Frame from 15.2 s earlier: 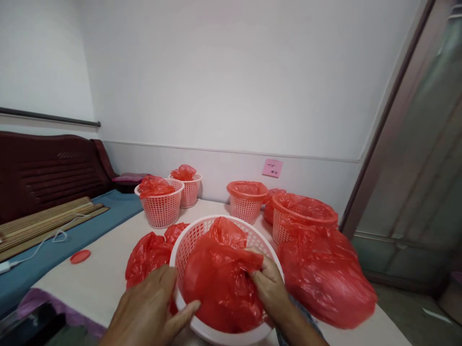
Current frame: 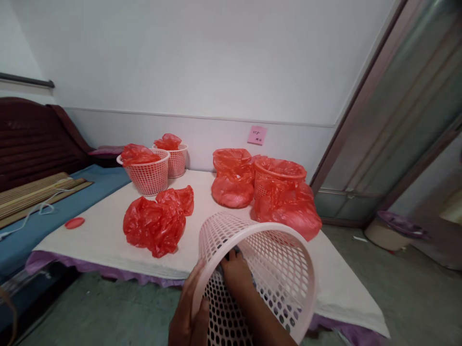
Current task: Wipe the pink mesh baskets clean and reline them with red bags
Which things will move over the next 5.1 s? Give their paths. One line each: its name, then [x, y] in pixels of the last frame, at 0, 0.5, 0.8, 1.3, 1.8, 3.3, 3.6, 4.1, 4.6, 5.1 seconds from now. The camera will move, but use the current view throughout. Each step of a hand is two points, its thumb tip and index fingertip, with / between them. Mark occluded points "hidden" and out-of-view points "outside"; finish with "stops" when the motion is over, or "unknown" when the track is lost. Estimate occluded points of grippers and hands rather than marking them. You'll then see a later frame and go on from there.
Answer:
pink mesh basket: [251, 279] [238, 274] [245, 277] [241, 271] [249, 256] [252, 277] [254, 277] [246, 271] [250, 259] [263, 281]
blue-grey cleaning cloth: [223, 276] [217, 277] [222, 284] [229, 297] [223, 265] [224, 265] [221, 283] [234, 300] [220, 268] [242, 273]
left hand: [201, 293]/[202, 266] [199, 283]/[198, 256] [199, 266]/[201, 243] [202, 238]/[205, 222] [212, 269]/[203, 247] [199, 261]/[206, 246] [199, 258]/[207, 245] [201, 240]/[204, 238] [209, 269]/[209, 260] [214, 282]/[215, 261]

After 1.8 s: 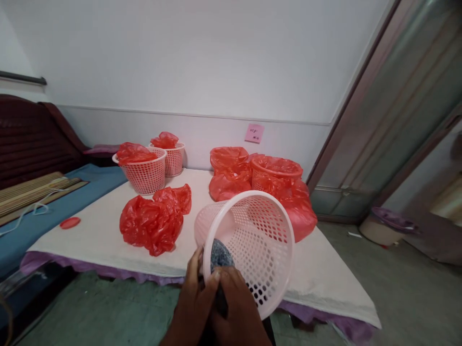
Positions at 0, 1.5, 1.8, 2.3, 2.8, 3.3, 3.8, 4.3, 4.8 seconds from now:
pink mesh basket: [245, 252] [248, 273] [250, 273] [243, 267] [247, 255] [259, 276] [258, 279] [257, 280] [251, 267]
blue-grey cleaning cloth: [220, 261] [222, 261] [218, 279] [231, 296] [217, 264] [239, 269] [243, 261] [253, 275] [241, 289]
left hand: [209, 265]/[200, 244] [196, 258]/[203, 243] [196, 255]/[205, 242] [198, 237]/[201, 235] [206, 266]/[206, 257] [211, 278]/[212, 257] [206, 282]/[210, 258] [201, 261]/[209, 253] [205, 242]/[206, 242]
right hand: [214, 306]/[208, 276] [228, 279]/[218, 275] [220, 306]/[213, 296] [227, 323]/[219, 312] [214, 310]/[206, 275] [242, 287]/[229, 279] [233, 262]/[227, 257] [246, 298]/[242, 302] [237, 319]/[229, 304]

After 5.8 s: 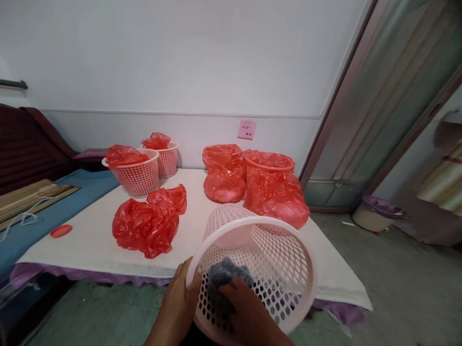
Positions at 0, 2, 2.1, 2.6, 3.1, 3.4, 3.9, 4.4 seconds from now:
pink mesh basket: [250, 274] [248, 275] [254, 277] [252, 274] [243, 263] [248, 251] [244, 262] [255, 274]
blue-grey cleaning cloth: [226, 279] [229, 247] [238, 246] [243, 267] [235, 283] [221, 270] [211, 265] [228, 289]
left hand: [198, 266]/[203, 254] [205, 299]/[205, 270] [205, 296]/[207, 269] [198, 282]/[203, 259] [196, 252]/[201, 242] [206, 262]/[205, 249] [193, 271]/[193, 251] [197, 249]/[198, 244]
right hand: [233, 312]/[220, 294] [212, 257]/[211, 249] [224, 258]/[218, 252] [250, 298]/[243, 301] [243, 317]/[233, 300] [229, 326]/[215, 285] [215, 312]/[202, 291] [227, 330]/[219, 318]

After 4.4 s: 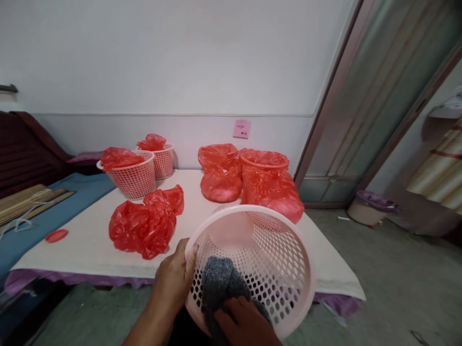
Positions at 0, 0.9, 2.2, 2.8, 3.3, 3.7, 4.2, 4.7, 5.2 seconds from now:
pink mesh basket: [249, 269] [254, 274] [251, 272] [245, 248] [248, 275] [253, 275] [248, 273] [245, 272] [240, 265]
blue-grey cleaning cloth: [225, 286] [234, 263] [248, 298] [219, 266] [247, 256] [219, 261] [247, 235] [237, 287] [240, 285]
left hand: [192, 247]/[194, 243] [199, 277]/[203, 260] [195, 250]/[197, 242] [205, 261]/[201, 249] [198, 257]/[204, 248] [205, 263]/[213, 248] [197, 261]/[206, 246] [193, 250]/[196, 239] [191, 242]/[193, 235]
right hand: [224, 326]/[216, 315] [243, 291]/[230, 277] [248, 324]/[250, 329] [226, 323]/[213, 283] [256, 275]/[249, 274] [213, 277]/[205, 267] [256, 245]/[249, 235] [234, 322]/[231, 314] [245, 321]/[235, 304]

